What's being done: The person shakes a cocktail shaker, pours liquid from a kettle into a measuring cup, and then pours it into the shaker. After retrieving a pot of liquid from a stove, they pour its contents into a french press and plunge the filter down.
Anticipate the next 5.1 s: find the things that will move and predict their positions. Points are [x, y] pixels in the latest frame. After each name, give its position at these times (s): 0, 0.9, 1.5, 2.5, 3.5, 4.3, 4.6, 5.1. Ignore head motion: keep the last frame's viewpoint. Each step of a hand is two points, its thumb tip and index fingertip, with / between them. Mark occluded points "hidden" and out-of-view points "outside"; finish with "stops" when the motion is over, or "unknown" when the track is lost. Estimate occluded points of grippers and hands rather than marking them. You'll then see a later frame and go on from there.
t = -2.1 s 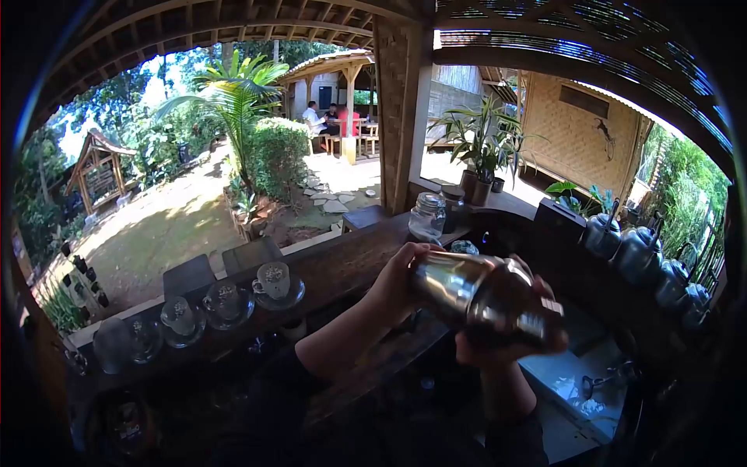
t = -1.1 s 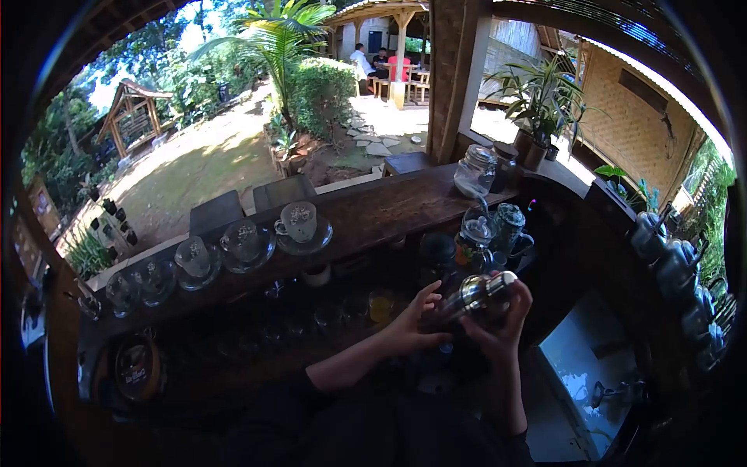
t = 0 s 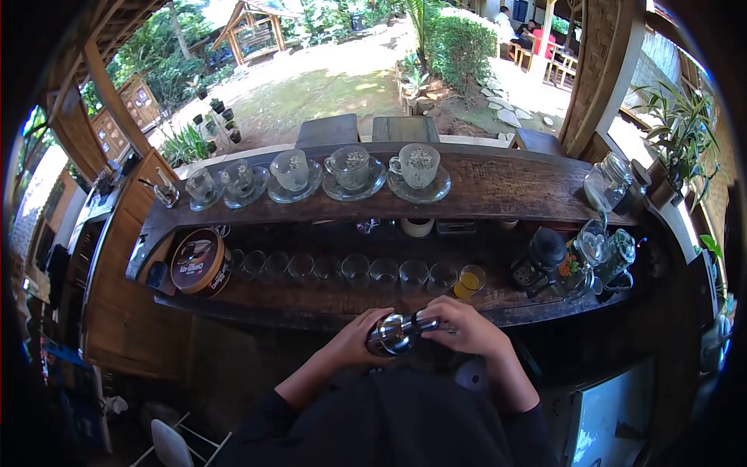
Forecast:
steel cocktail shaker: [391, 335] [423, 315] [465, 324] [473, 315] [478, 282] [446, 249] [451, 254] [478, 301]
small steel shaker cap: [425, 323] [500, 288] [493, 287] [493, 287] hidden hidden hidden hidden
left hand: [391, 361]/[391, 310] [424, 347]/[420, 289] [461, 331]/[458, 297] [452, 291]/[465, 301] [441, 269]/[473, 282] [419, 259]/[464, 269] [422, 262]/[468, 275] [444, 284]/[469, 294]
right hand: [427, 339]/[423, 320] [493, 308]/[505, 294] [455, 367]/[488, 330] [480, 374]/[512, 331] [499, 313]/[519, 283] [456, 252]/[464, 223] [467, 265]/[477, 236] [523, 323]/[523, 313]

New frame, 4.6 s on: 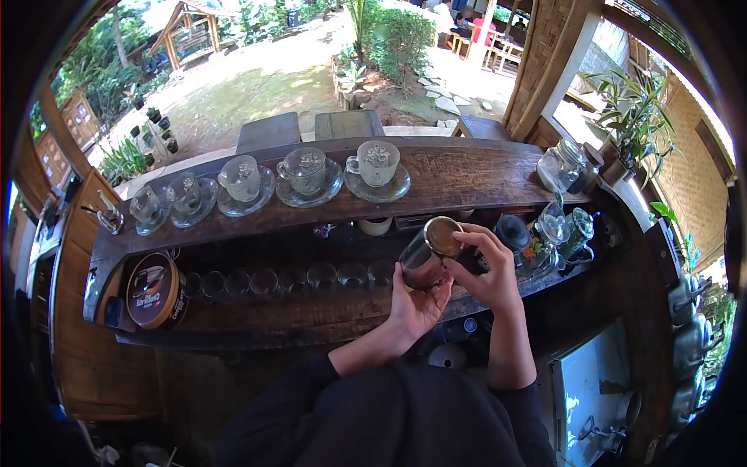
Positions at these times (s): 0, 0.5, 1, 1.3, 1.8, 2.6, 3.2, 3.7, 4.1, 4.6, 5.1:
steel cocktail shaker: [428, 253] [456, 295] [442, 305] [443, 314] [455, 339] [486, 305] [488, 253] [479, 246] stops
small steel shaker cap: hidden hidden [464, 277] [482, 279] [492, 326] [511, 275] [505, 238] [488, 226] stops
clear measuring cup: hidden hidden hidden hidden hidden hidden [565, 268] [565, 268] [564, 266] [555, 295] [513, 318]
left hand: [394, 264]/[442, 270] [421, 283]/[446, 289] [442, 320]/[434, 291] [447, 328]/[439, 293] [451, 355]/[468, 318] [489, 324]/[489, 281] [495, 273]/[482, 230] [493, 268]/[472, 220] [526, 301]/[526, 298] [557, 312]/[558, 293] [519, 333]/[515, 317]
right hand: [450, 264]/[458, 235] [505, 310]/[502, 300] [463, 288]/[471, 269] [477, 288]/[486, 276] [496, 337]/[497, 310] [509, 283]/[512, 254] [505, 249]/[500, 231] [592, 256]/[597, 248] [554, 270]/[569, 257] [593, 294]/[597, 266] [591, 242]/[580, 231]

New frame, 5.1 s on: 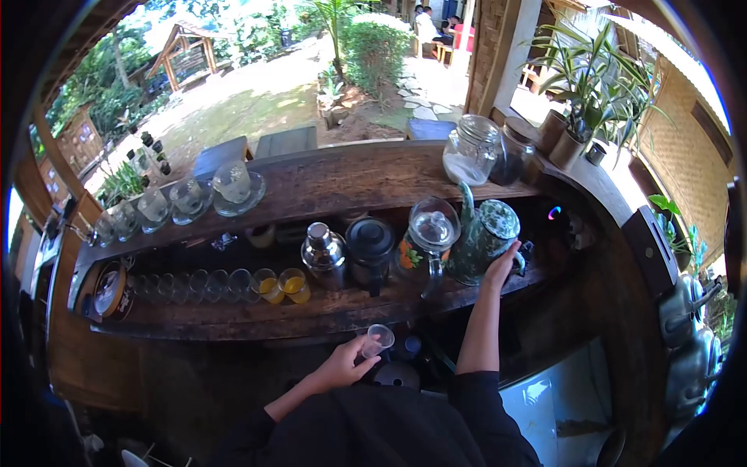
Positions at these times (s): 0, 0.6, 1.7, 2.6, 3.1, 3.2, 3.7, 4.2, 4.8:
clear measuring cup: [377, 341] [325, 336] [284, 324] [272, 332] [274, 336] [275, 336] [273, 337] [279, 342] [284, 349]
green mottled enamel kettle: [484, 239] [491, 270] [350, 353] [320, 348] [309, 349] [310, 349] [322, 353] [328, 357] [332, 362]
left hand: [376, 361]/[376, 340] [326, 357]/[326, 336] [280, 340]/[289, 319] [270, 344]/[278, 325] [273, 346]/[281, 329] [274, 347]/[283, 330] [275, 351]/[284, 332] [282, 355]/[291, 336] [287, 361]/[296, 343]
right hand: [519, 244]/[509, 231] [534, 275]/[538, 264] [395, 341]/[388, 330] [367, 332]/[378, 320] [362, 332]/[367, 326] [362, 332]/[367, 326] [375, 337]/[371, 327] [383, 338]/[385, 333] [386, 345]/[391, 337]

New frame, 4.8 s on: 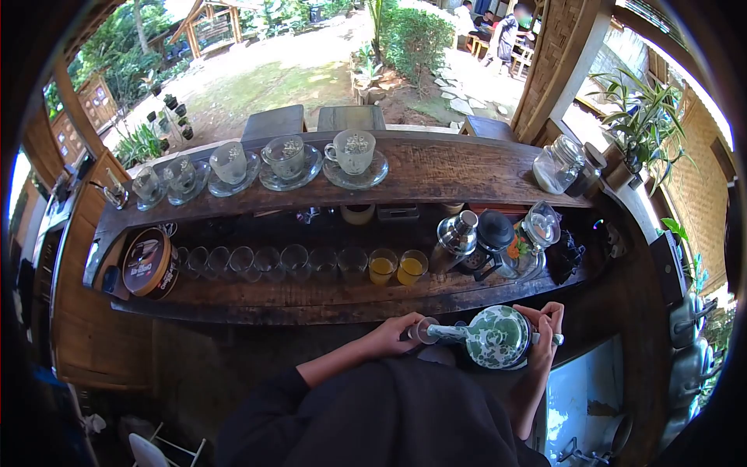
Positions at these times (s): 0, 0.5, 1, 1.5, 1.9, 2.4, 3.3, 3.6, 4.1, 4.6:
clear measuring cup: [424, 332] [426, 325] [404, 290] [411, 279] [446, 291] [503, 303] [502, 271] stops
green mottled enamel kettle: [497, 337] [505, 345] [522, 339] [540, 325] [562, 307] [564, 272] [559, 248] stops
left hand: [421, 344]/[430, 325] [428, 338]/[433, 320] [411, 291]/[410, 287] [399, 268]/[410, 271] [447, 302]/[442, 287] [495, 306]/[499, 289] [500, 292]/[488, 272] [502, 312]/[487, 281] [435, 334]/[441, 320] [486, 384]/[497, 378]
right hand: [543, 319]/[542, 313] [554, 332]/[546, 321] [567, 334]/[563, 324] [582, 318]/[576, 317] [599, 314]/[596, 308] [590, 287]/[593, 285] [589, 258]/[584, 255] [591, 256]/[579, 246] [557, 298]/[561, 290] [538, 458]/[551, 453]

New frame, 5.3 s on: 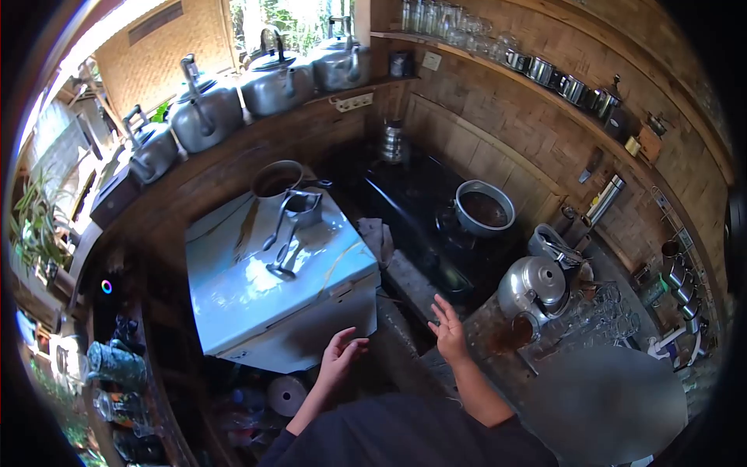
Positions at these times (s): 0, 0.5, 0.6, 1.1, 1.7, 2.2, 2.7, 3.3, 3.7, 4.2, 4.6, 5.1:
left hand: [354, 345]/[353, 330] [389, 309]/[392, 303] [391, 301]/[395, 295] [408, 270]/[413, 268] [414, 271]/[419, 270] [382, 279]/[388, 278] [423, 263]/[420, 267] [431, 269]/[425, 270] [421, 269]/[419, 261] [393, 260]/[390, 256] stops
right hand: [440, 323]/[436, 298] [439, 308]/[438, 290] [439, 301]/[439, 284] [432, 287]/[431, 265] [429, 285]/[432, 268] [428, 292]/[431, 276] [432, 300]/[436, 282] [434, 316]/[432, 304] [429, 291]/[427, 281] [428, 191]/[414, 199] [442, 193]/[432, 191] [450, 204]/[442, 204]

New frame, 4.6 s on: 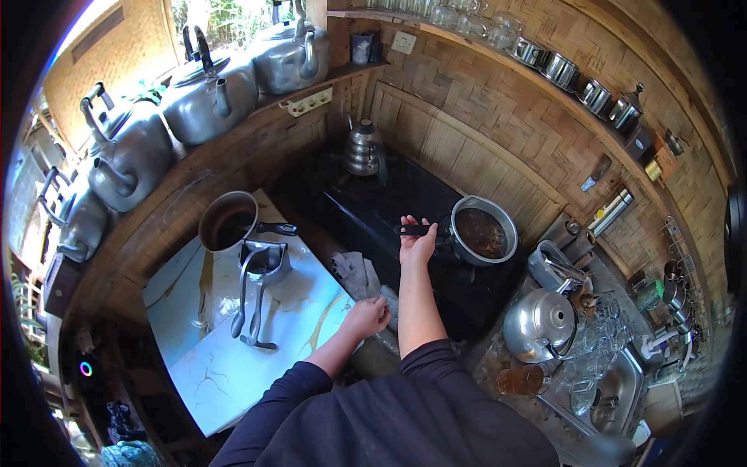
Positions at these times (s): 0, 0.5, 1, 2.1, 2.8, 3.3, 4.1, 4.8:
metal saucepan with black handle: [482, 231] [485, 230] [489, 232] [470, 266] [377, 379] [303, 464] outside outside
left hand: [387, 314]/[382, 309] [389, 313]/[382, 309] [389, 312]/[383, 310] [382, 312]/[382, 307] [321, 433]/[324, 404] outside unknown
right hand: [437, 224]/[423, 220] [448, 239]/[437, 237] [459, 260]/[453, 263] [472, 338]/[467, 345] [447, 439]/[442, 437] outside outside outside

